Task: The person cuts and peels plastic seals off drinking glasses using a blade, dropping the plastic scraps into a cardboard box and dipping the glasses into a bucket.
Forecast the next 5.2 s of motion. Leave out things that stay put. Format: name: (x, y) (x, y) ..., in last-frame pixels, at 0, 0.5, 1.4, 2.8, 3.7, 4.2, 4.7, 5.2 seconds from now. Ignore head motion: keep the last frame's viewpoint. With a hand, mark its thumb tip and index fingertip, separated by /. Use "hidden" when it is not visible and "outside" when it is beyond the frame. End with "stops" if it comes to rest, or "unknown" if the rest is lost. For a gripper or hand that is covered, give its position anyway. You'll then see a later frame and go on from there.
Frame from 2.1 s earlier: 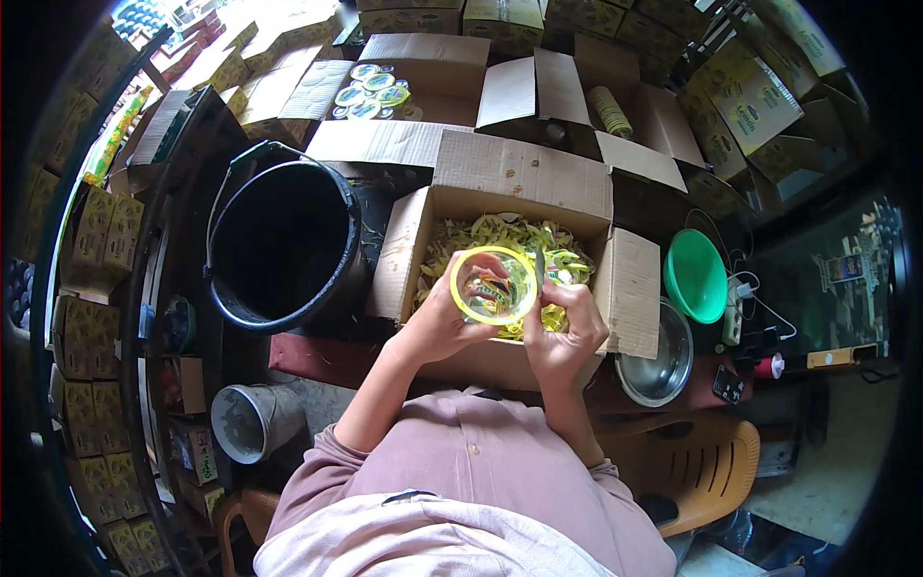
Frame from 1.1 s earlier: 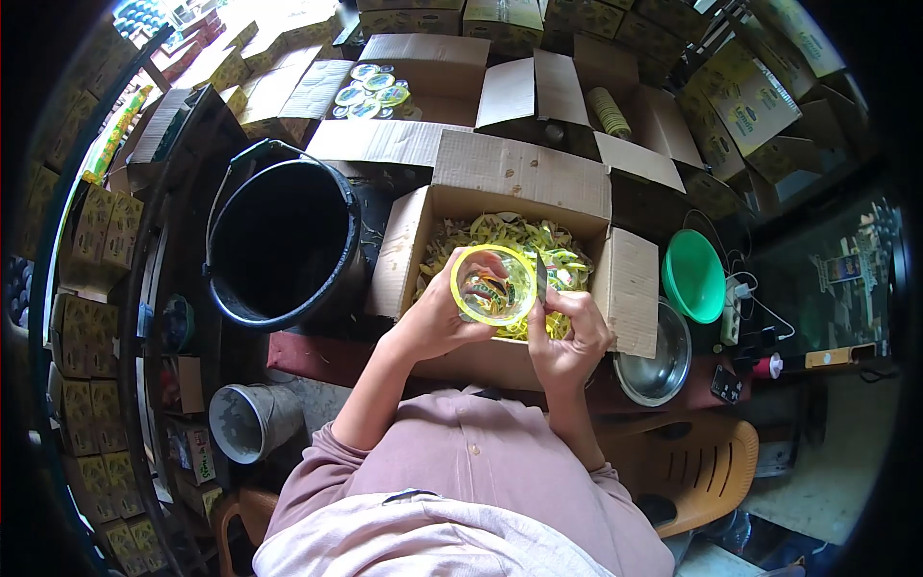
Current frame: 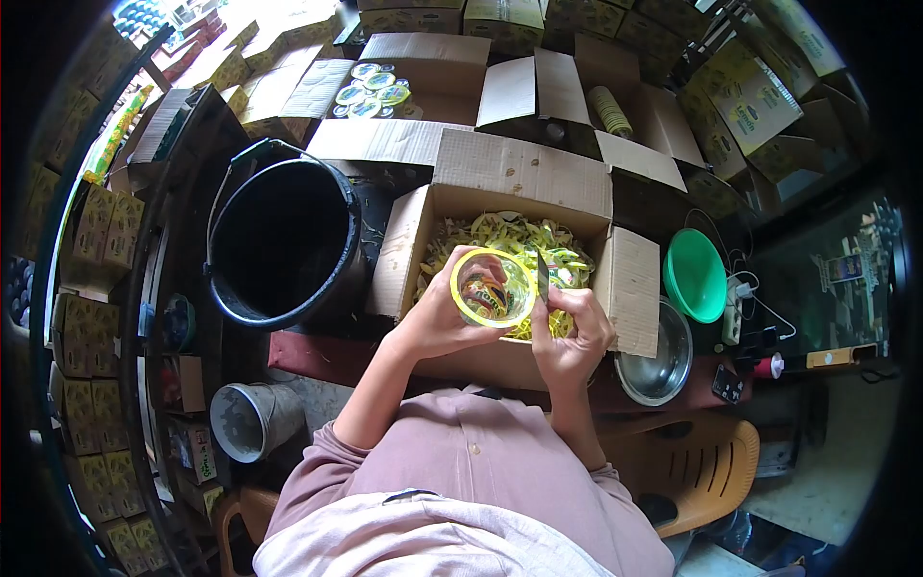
clear plastic cup with yellow rim: (492, 288) (504, 304) (491, 277) (498, 301) (458, 272) (412, 252) (277, 252) (300, 235)
flat metal blade: (542, 276) (536, 270) (538, 277) (547, 258) (594, 302) (609, 338) (604, 345) (604, 345)
left hand: (506, 331)/(495, 260) (505, 344)/(506, 272) (503, 314)/(492, 252) (501, 342)/(511, 280) (485, 302)/(470, 243) (406, 244)/(403, 207) (245, 263)/(258, 249) (259, 258)/(292, 231)
right hand: (538, 301)/(546, 290) (538, 295)/(544, 281) (535, 299)/(541, 289) (541, 288)/(551, 277) (590, 316)/(615, 294) (601, 348)/(631, 331) (525, 306)/(535, 305) (494, 301)/(501, 249)

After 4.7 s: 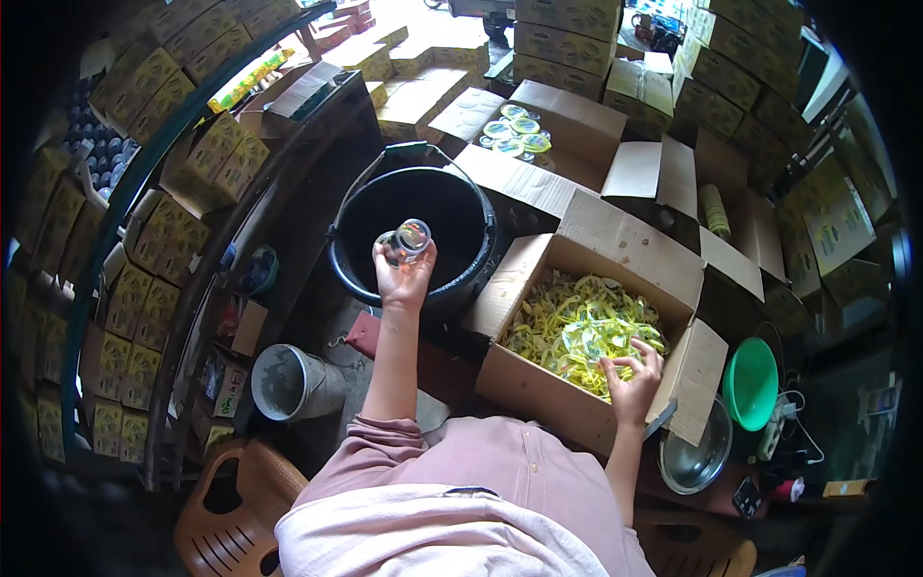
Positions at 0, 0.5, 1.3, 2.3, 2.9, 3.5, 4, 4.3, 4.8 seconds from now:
clear plastic cup with yellow rim: (405, 242) (435, 236) (464, 227) (681, 211) (664, 219) stops
clear plastic cup with yellow lemon seal: hidden hidden hidden (540, 140) (540, 140) (535, 145) (572, 148) (533, 154) (411, 264)
left hand: (375, 240)/(393, 232) (394, 239)/(432, 229) (344, 279)/(375, 256) (386, 250)/(374, 242) (400, 244)/(388, 237) (400, 254)/(387, 248) (406, 251)/(393, 241) (436, 258)/(407, 226) (429, 279)/(407, 242)
right hand: (609, 361)/(618, 362) (584, 350)/(603, 306) (482, 259)/(481, 222) (686, 212)/(695, 203) (668, 227)/(676, 214) (542, 149)/(546, 159) (588, 154)/(583, 158) (565, 171)/(552, 174) (509, 287)/(510, 279)

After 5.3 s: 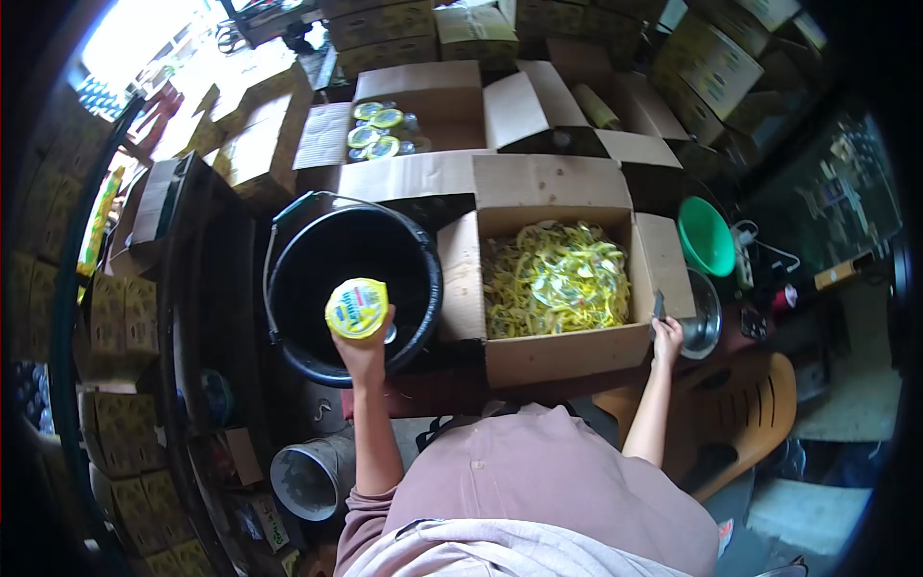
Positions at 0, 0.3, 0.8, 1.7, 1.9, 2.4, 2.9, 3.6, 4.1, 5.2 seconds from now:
flat metal blade: (659, 309) (660, 314) (545, 209) (346, 308) (350, 307) (384, 264) (339, 285) (323, 305) (333, 305) (512, 262)
clear plastic cup with yellow lemon seal: (358, 310) (358, 309) (349, 306) (351, 313) (349, 311) (336, 305) (335, 311) (334, 311) (338, 310) (345, 331)
left hand: (394, 313)/(356, 293) (397, 313)/(356, 291) (389, 308)/(346, 283) (388, 319)/(353, 287) (385, 316)/(352, 287) (373, 309)/(355, 291) (369, 305)/(312, 303) (369, 303)/(313, 301) (374, 304)/(318, 299) (364, 324)/(361, 289)
right hand: (654, 317)/(666, 315) (658, 321)/(669, 316) (548, 233)/(550, 208) (392, 306)/(357, 306) (398, 303)/(362, 302) (425, 258)/(400, 256) (376, 289)/(351, 275) (369, 314)/(339, 301) (381, 310)/(349, 301) (513, 273)/(519, 251)

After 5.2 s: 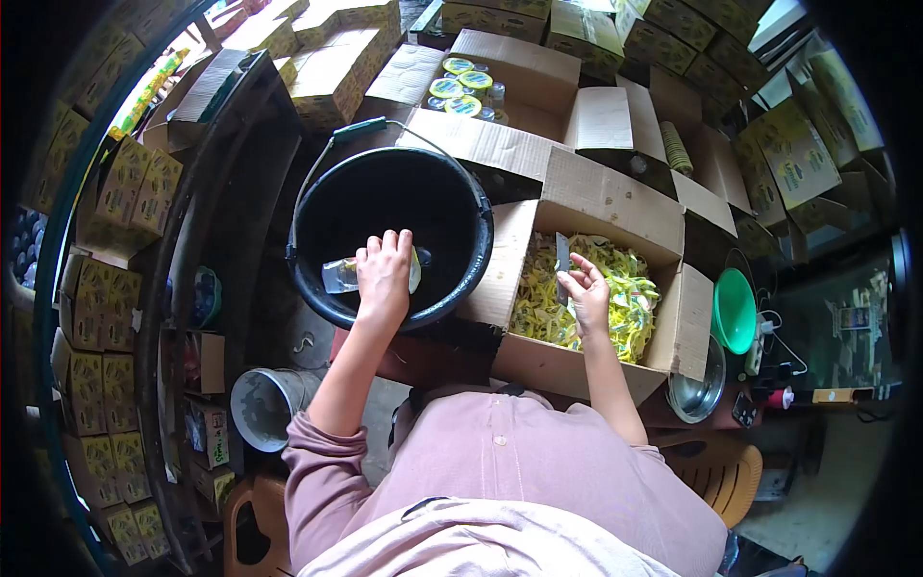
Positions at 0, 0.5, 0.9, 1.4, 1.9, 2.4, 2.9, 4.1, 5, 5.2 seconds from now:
flat metal blade: (562, 264) (544, 257) (553, 264) (557, 266) (566, 266) (578, 265) (578, 264) (673, 320) (679, 302) (685, 300)
clear plastic cup with yellow lemon seal: (371, 273) (360, 258) (336, 231) (349, 251) (368, 262) (380, 273) (370, 277) (390, 277) (651, 305) (660, 318)
left hand: (392, 273)/(402, 235) (376, 265)/(395, 229) (354, 230)/(371, 191) (365, 253)/(365, 231) (393, 275)/(381, 242) (401, 286)/(390, 251) (392, 290)/(382, 254) (407, 294)/(377, 274) (662, 346)/(652, 270) (663, 352)/(662, 282)
right hand: (559, 275)/(570, 255) (541, 271)/(551, 247) (549, 277)/(561, 255) (554, 278)/(564, 257) (564, 281)/(578, 265) (576, 294)/(563, 274) (575, 282)/(608, 241) (666, 333)/(692, 311) (697, 313)/(698, 300) (697, 314)/(699, 300)

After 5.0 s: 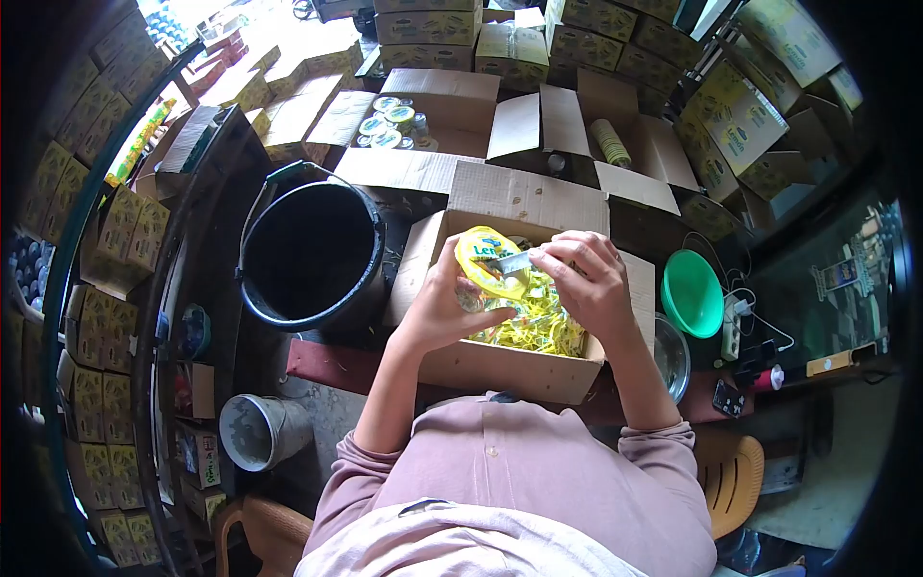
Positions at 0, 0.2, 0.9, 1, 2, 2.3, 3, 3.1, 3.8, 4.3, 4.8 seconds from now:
flat metal blade: (516, 263) (523, 259) (520, 264) (524, 266) (545, 261) (549, 256) (528, 284) (532, 280) (532, 267) (521, 282) (522, 293)
clear plastic cup with yellow lemon seal: (486, 270) (497, 280) (494, 275) (499, 280) (504, 314) (510, 282) (507, 321) (505, 319) (511, 281) (508, 310) (496, 317)
left hand: (511, 310)/(482, 237) (512, 316)/(489, 245) (506, 306)/(488, 257) (512, 312)/(502, 264) (498, 339)/(531, 317) (518, 320)/(517, 267) (513, 354)/(533, 334) (504, 353)/(528, 340) (529, 309)/(514, 264) (514, 343)/(538, 296) (482, 339)/(529, 326)
right hand: (549, 272)/(536, 255) (548, 273)/(537, 255) (541, 280)/(523, 258) (540, 281)/(523, 255) (540, 280)/(536, 252) (549, 271)/(541, 239) (538, 294)/(529, 271) (534, 294)/(524, 273) (536, 276)/(529, 257) (534, 287)/(526, 271) (531, 299)/(529, 287)

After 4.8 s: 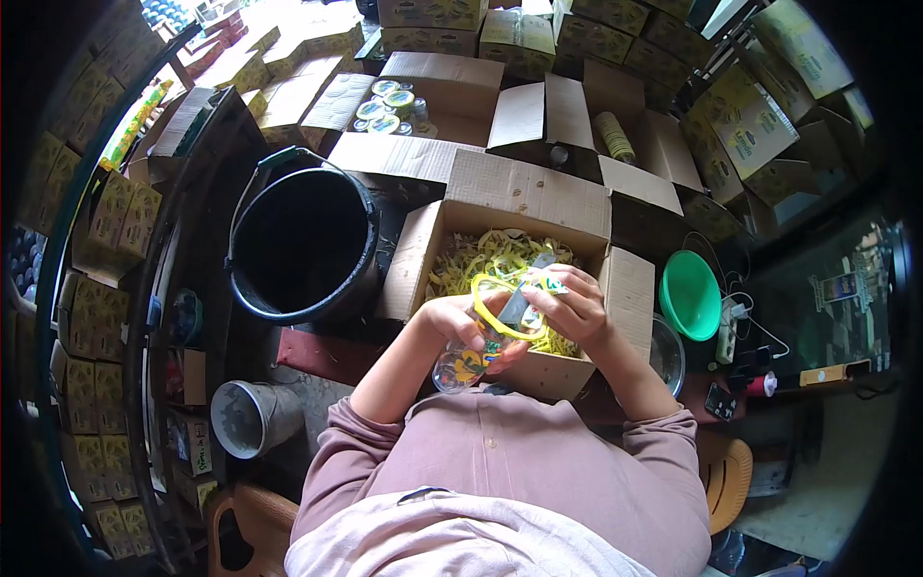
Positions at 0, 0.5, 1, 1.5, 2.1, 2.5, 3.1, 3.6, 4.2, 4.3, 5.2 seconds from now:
flat metal blade: (521, 297) (519, 302) (557, 259) (557, 273) (537, 282) (531, 288) (555, 267) (592, 250) (572, 265) (571, 267) (563, 268)
clear plastic cup with yellow lemon seal: (493, 325) (489, 333) (491, 327) (507, 296) (508, 315) (504, 315) (513, 317) (498, 259) (493, 252) (498, 246) (505, 259)
left hand: (478, 348)/(528, 334) (449, 343)/(520, 353) (469, 367)/(521, 314) (506, 336)/(525, 266) (510, 365)/(538, 286) (504, 360)/(534, 290) (510, 364)/(543, 305) (514, 297)/(491, 226) (503, 293)/(486, 219) (509, 289)/(480, 220) (531, 290)/(479, 235)
right hand: (530, 303)/(529, 291) (534, 300)/(534, 291) (571, 307)/(558, 241) (582, 272)/(580, 267) (550, 288)/(549, 274) (551, 296)/(547, 282) (574, 269)/(573, 266) (579, 268)/(586, 257) (562, 277)/(570, 262) (561, 277)/(570, 264) (554, 280)/(567, 272)

